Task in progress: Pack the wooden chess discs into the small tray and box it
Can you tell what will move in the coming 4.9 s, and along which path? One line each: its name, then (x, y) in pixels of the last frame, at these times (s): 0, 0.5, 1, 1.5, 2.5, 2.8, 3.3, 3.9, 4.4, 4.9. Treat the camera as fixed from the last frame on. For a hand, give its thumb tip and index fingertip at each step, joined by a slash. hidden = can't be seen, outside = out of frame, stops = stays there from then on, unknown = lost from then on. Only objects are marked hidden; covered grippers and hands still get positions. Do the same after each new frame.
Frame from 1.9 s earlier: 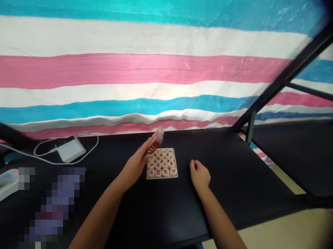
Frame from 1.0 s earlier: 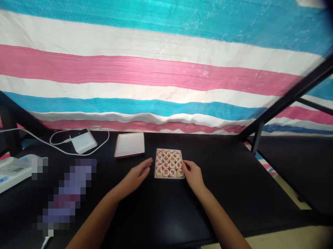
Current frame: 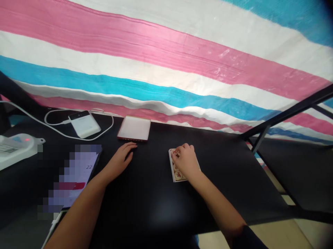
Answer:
wooden chess disc: (174, 154) (152, 151) stops
wooden chess disc: hidden hidden (179, 163) (158, 167) (153, 157) stops
wooden chess disc: hidden hidden hidden hidden (177, 167) (162, 170) (153, 169) (152, 165) (151, 162) (151, 162)
wooden chess disc: hidden hidden hidden hidden hidden hidden hidden hidden (180, 176) (160, 163)
right hand: (175, 152)/(176, 152) (161, 152)/(162, 150) (174, 158)/(175, 158) (156, 163)/(159, 163) (177, 170)/(174, 165) (164, 173)/(162, 167) (153, 171)/(151, 160) (151, 166)/(146, 155) (178, 174)/(174, 170) (162, 167)/(161, 163)

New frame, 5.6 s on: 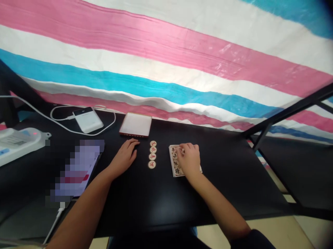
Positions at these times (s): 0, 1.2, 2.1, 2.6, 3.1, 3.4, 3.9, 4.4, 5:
wooden chess disc: (180, 149) (158, 143) stops
wooden chess disc: hidden hidden (165, 151) (159, 150) stops
wooden chess disc: hidden hidden hidden hidden (181, 159) (183, 159) (166, 158) (160, 157) (160, 157)
wooden chess disc: hidden hidden hidden hidden hidden hidden hidden (183, 168) (162, 166)
left hand: (136, 150)/(140, 144) (136, 150)/(140, 144) (137, 150)/(140, 144) (149, 158)/(156, 152) (146, 154)/(150, 150) (138, 150)/(139, 149) stops
right hand: (176, 149)/(176, 149) (170, 146)/(170, 143) (166, 150)/(167, 146) (163, 156)/(159, 152) (180, 155)/(178, 153) (181, 162)/(181, 159) (169, 157)/(169, 158) (180, 167)/(181, 166) (164, 168)/(163, 165)

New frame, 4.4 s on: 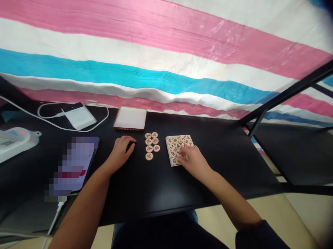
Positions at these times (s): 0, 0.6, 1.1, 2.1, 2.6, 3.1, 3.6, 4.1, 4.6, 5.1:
wooden chess disc: (180, 158) (159, 157) (156, 156) stops
wooden chess disc: hidden hidden (184, 139) (160, 134) stops
wooden chess disc: hidden hidden hidden hidden hidden hidden (187, 141) (163, 141) stops
left hand: (133, 145)/(135, 143) (134, 145)/(135, 143) (134, 146)/(136, 143) (134, 146)/(136, 143) (148, 147)/(152, 137) (149, 151)/(155, 141) (139, 144)/(141, 139) stops
right hand: (177, 157)/(177, 156) (160, 159)/(160, 156) (183, 138)/(186, 136) (160, 136)/(159, 133) (154, 140)/(150, 134) (157, 149)/(152, 142) (185, 139)/(188, 140) (164, 142)/(164, 142) (175, 142)/(174, 139) (178, 145)/(179, 143)

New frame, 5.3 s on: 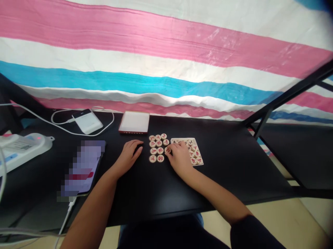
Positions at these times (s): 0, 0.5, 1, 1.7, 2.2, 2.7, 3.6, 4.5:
small white square tray: (187, 152) (187, 152) (187, 152) (187, 152) (187, 152) (187, 152) (186, 153) (197, 151)
wooden chess disc: hidden (188, 156) (180, 152) (167, 156) (166, 156) (165, 156) (166, 154) (166, 154)
right hand: (168, 151)/(167, 150) (187, 154)/(186, 150) (181, 153)/(181, 150) (165, 154)/(164, 147) (169, 159)/(165, 152) (167, 167)/(163, 154) (182, 151)/(182, 145) (200, 144)/(200, 142)

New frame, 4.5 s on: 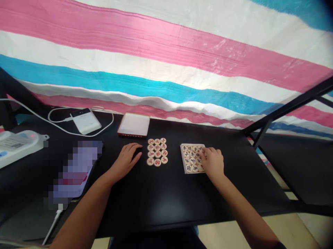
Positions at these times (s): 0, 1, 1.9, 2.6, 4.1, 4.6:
wooden chess disc: (202, 150) (168, 141) stops
wooden chess disc: hidden (202, 155) (186, 151) (169, 148) hidden (169, 147)
left hand: (141, 154)/(142, 148) (143, 151)/(145, 145) (160, 148)/(161, 139) (152, 151)/(156, 143) (155, 158)/(160, 149) (152, 161)/(158, 154)
right hand: (199, 152)/(199, 149) (203, 156)/(202, 152) (186, 152)/(185, 148) (172, 150)/(170, 147) (167, 157)/(162, 149) (166, 163)/(161, 152)

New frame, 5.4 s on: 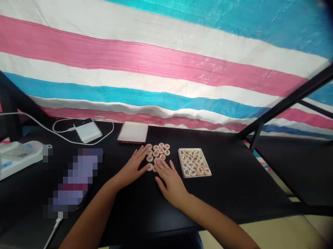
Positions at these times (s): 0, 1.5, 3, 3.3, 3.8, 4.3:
left hand: (149, 165)/(152, 148) (139, 159)/(141, 156) (155, 167)/(152, 150) (158, 168)/(155, 151) (156, 155)/(159, 146) (157, 162)/(159, 150)
right hand: (158, 177)/(153, 164) (175, 160)/(175, 159) (159, 173)/(167, 156) (162, 171)/(168, 154) (159, 152)/(157, 143) (162, 157)/(162, 146)

